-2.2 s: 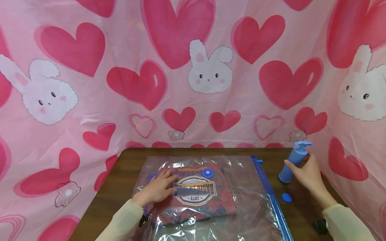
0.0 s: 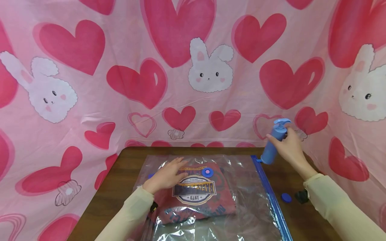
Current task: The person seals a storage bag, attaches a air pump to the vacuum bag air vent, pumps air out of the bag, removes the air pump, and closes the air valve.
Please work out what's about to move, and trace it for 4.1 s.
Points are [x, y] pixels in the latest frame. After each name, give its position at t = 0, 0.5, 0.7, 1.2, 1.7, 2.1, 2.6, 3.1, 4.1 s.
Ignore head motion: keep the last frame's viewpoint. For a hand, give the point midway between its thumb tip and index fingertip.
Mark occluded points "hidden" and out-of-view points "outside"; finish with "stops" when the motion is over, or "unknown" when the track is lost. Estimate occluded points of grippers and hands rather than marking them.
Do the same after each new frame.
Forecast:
blue hand air pump: [273, 143] [257, 140] [251, 140] [236, 144] [222, 148] [213, 151] [208, 154] stops
left hand: [188, 169] [192, 162] [195, 161] [200, 158] [208, 155] [211, 155] [208, 156] [208, 156] [210, 153]
right hand: [277, 132] [259, 128] [253, 130] [236, 133] [219, 139] [210, 142] [205, 143] [204, 144] [208, 142]

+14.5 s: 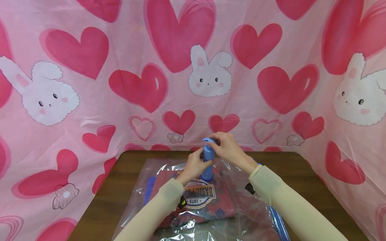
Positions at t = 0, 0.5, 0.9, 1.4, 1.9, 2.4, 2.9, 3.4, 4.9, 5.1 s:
right hand: [206, 143] [207, 137] [208, 120] [210, 104] [211, 106] [208, 133] [206, 144] [206, 144] [210, 110] [209, 117]

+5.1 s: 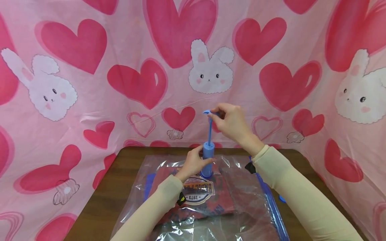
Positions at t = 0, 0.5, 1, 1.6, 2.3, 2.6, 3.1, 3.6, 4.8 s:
right hand: [209, 115] [207, 133] [207, 141] [206, 142] [209, 108] [210, 102] [213, 104] [209, 122] [207, 142]

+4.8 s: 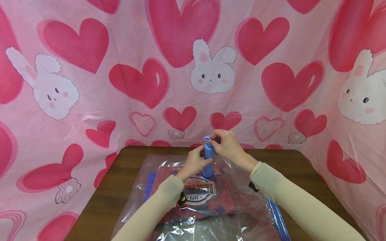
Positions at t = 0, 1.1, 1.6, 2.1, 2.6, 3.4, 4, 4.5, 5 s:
right hand: [209, 142] [211, 117] [215, 108] [213, 118] [210, 137] [209, 143] [210, 135] [212, 105] [212, 106]

